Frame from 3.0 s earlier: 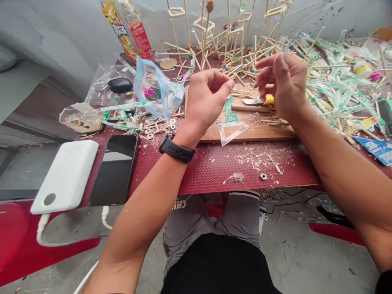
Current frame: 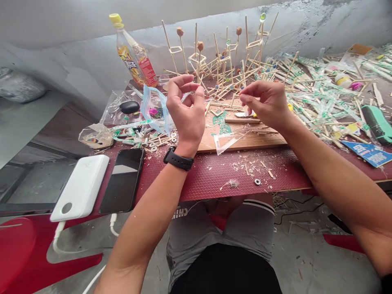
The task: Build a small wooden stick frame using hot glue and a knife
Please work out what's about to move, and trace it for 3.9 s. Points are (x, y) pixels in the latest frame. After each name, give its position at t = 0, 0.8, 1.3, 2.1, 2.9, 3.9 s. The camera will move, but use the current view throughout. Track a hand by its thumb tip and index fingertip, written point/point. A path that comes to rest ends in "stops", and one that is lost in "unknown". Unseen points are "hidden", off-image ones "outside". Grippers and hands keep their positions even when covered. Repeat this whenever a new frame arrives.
short wooden stick: (237, 96) (233, 101) stops
right hand: (236, 98)/(241, 101) (230, 104)/(237, 104) (231, 105)/(237, 106) (230, 106)/(238, 107) stops

